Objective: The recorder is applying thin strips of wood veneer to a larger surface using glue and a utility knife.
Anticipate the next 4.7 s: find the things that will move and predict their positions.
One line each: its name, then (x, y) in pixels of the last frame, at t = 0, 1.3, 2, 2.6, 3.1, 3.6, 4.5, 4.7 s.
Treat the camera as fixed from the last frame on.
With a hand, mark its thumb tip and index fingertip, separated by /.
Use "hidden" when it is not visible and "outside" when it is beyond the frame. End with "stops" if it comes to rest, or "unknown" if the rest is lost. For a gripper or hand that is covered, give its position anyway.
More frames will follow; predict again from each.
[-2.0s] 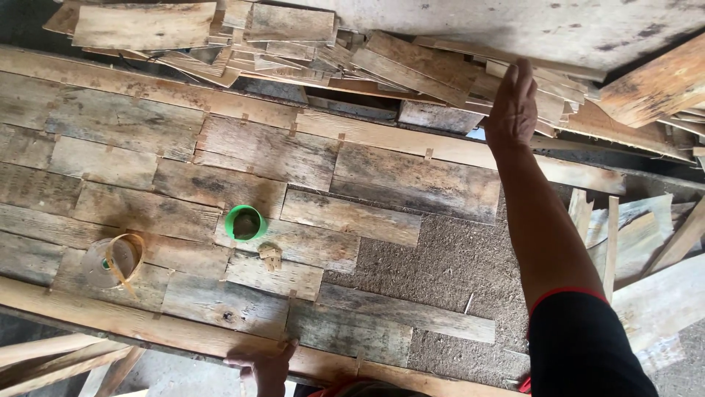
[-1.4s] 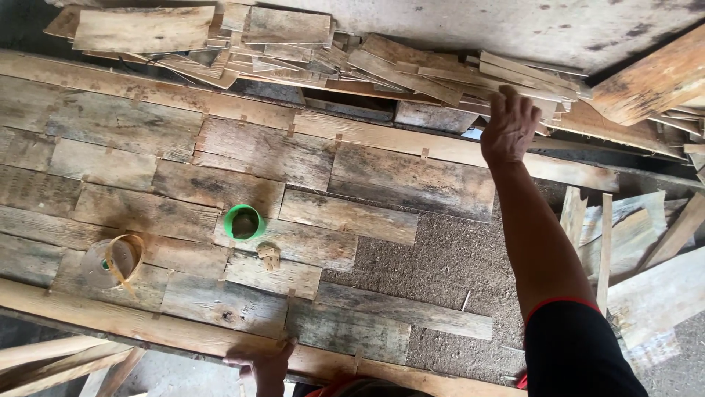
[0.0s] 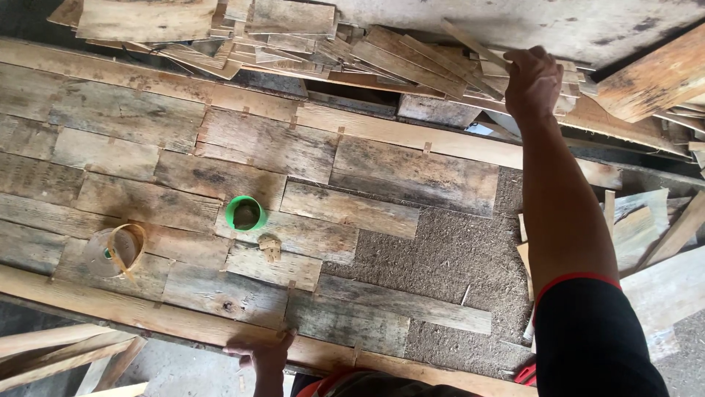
thin pale veneer strip: (490, 53) hidden hidden hidden (507, 80) (503, 83) (364, 265) (350, 272)
left hand: (296, 336)/(242, 333) (309, 330)/(255, 325) (301, 322)/(241, 340) (269, 380)/(227, 367) unknown
right hand: (514, 59)/(507, 60) (451, 304)/(451, 289) (412, 345)/(412, 332) (476, 257)/(493, 259) (541, 118)/(551, 104) (544, 112)/(543, 110) (425, 296)/(423, 289) (416, 305)/(422, 283)

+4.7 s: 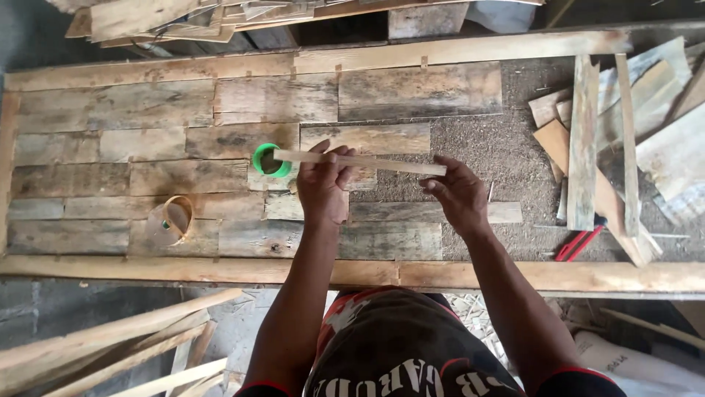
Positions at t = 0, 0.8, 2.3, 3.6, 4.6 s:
thin pale veneer strip: (361, 162) (366, 175) (371, 122) stops
left hand: (335, 154)/(332, 141) (326, 168)/(326, 160) (341, 153)/(331, 132) (344, 142)/(324, 123) (343, 143)/(320, 120)
right hand: (429, 180)/(431, 160) (422, 178)/(417, 176) (421, 114)/(422, 113) (419, 119)/(430, 113) (420, 118)/(422, 117)

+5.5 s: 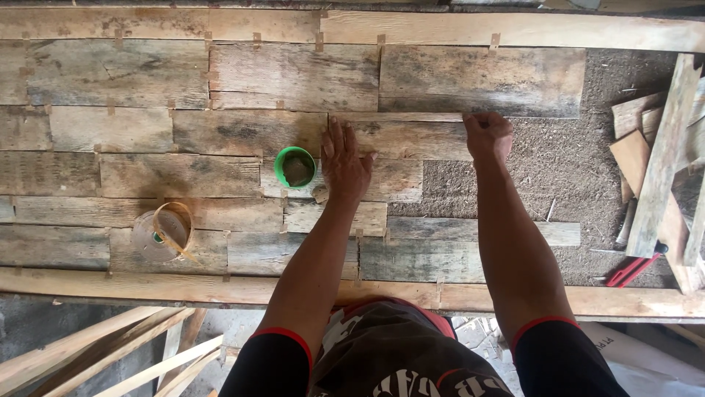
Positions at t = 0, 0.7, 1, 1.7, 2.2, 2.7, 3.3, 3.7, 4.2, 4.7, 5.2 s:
thin pale veneer strip: (401, 117) (477, 139) (502, 160) (490, 160) stops
red utility knife: (634, 268) (634, 268) (634, 268) (634, 268) (632, 267) (629, 271) (681, 279) (546, 173) (510, 129) stops
left hand: (375, 153)/(346, 123) (379, 155)/(348, 126) (437, 202)/(439, 175) (469, 222)/(488, 202) (457, 209)/(489, 193) (462, 205)/(487, 194) (461, 213)/(488, 195) (467, 213)/(483, 194) stops
right hand: (467, 116)/(472, 121) (506, 205)/(505, 201) (492, 226)/(497, 226) (546, 245)/(550, 239) (602, 261)/(625, 268) (610, 277)/(612, 280) (658, 281)/(662, 277) (525, 179)/(526, 169) (500, 137)/(513, 110) stops

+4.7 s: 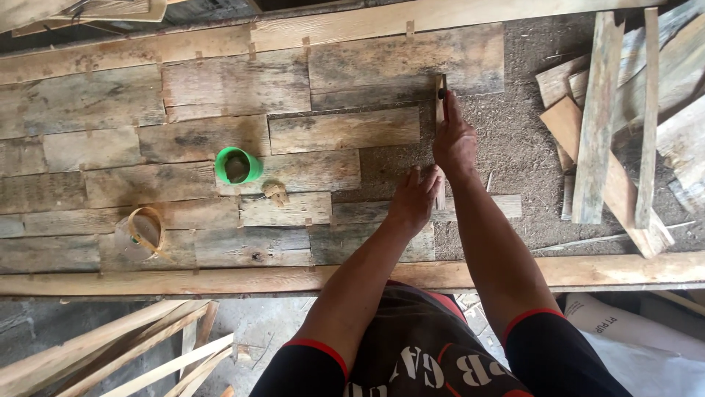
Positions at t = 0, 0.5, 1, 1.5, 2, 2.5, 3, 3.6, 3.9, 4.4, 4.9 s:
red utility knife: (445, 106) (442, 108) (446, 108) (441, 107) (442, 105) (441, 107) (442, 113) (442, 120) (442, 128) (445, 144) (445, 161)
right hand: (446, 119)/(453, 92) (448, 119)/(451, 94) (452, 120)/(452, 93) (446, 121)/(451, 93) (446, 130)/(452, 91) (446, 135)/(452, 92) (446, 145)/(453, 99) (448, 152)/(453, 106) (444, 164)/(452, 115) (430, 164)/(452, 129) (454, 184)/(452, 149)

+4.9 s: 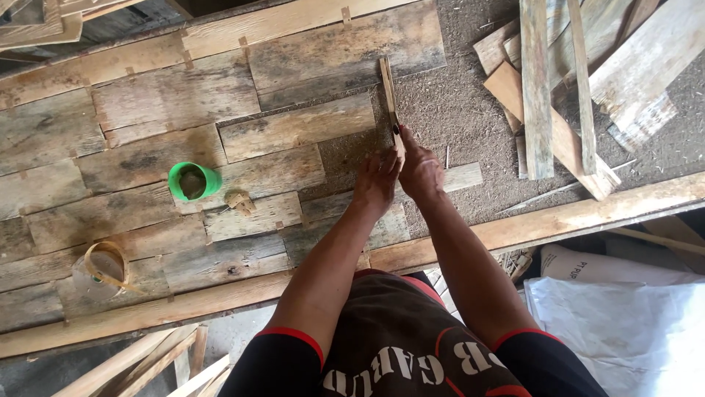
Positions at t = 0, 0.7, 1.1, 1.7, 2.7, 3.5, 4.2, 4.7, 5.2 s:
red utility knife: (402, 139) (404, 152) (407, 159) (408, 165) (409, 171) (415, 187) (418, 200) (415, 205) (417, 210)
right hand: (415, 161)/(407, 127) (421, 170)/(409, 136) (423, 176)/(411, 145) (425, 183)/(412, 149) (419, 183)/(415, 156) (423, 199)/(419, 171) (427, 216)/(421, 186) (425, 228)/(421, 191) (426, 230)/(422, 197)

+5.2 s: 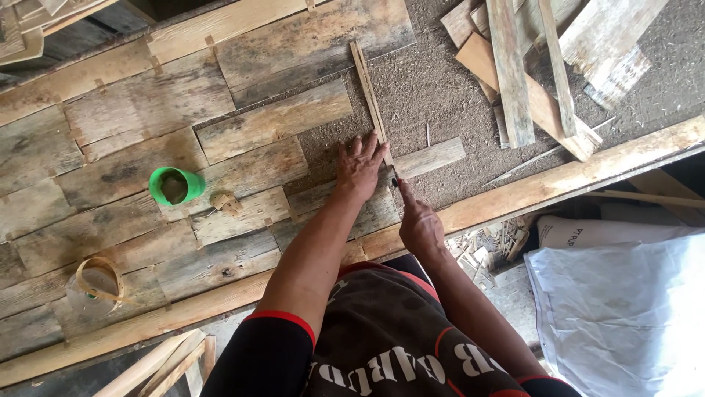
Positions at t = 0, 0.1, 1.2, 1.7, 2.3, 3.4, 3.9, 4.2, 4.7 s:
thin pale veneer strip: (372, 106) (372, 105) (373, 107) (378, 107) (357, 128) (285, 176) (273, 162) (287, 131) (277, 121)
red utility knife: (402, 191) (402, 191) (487, 166) (489, 179) stops
left hand: (361, 168)/(388, 142) (361, 168)/(388, 142) (368, 192)/(367, 175) (364, 197)/(357, 178) (366, 179)/(369, 178) (329, 181)/(332, 183) (338, 169)/(341, 170) (313, 173)/(306, 169) (275, 158)/(237, 144)
right hand: (417, 213)/(409, 180) (417, 215)/(410, 182) (445, 162)/(447, 148) (388, 149)/(401, 155) (372, 191)/(374, 196) (490, 109)/(496, 98) (338, 179)/(336, 172) (344, 135)/(345, 136) (322, 105)/(326, 109)

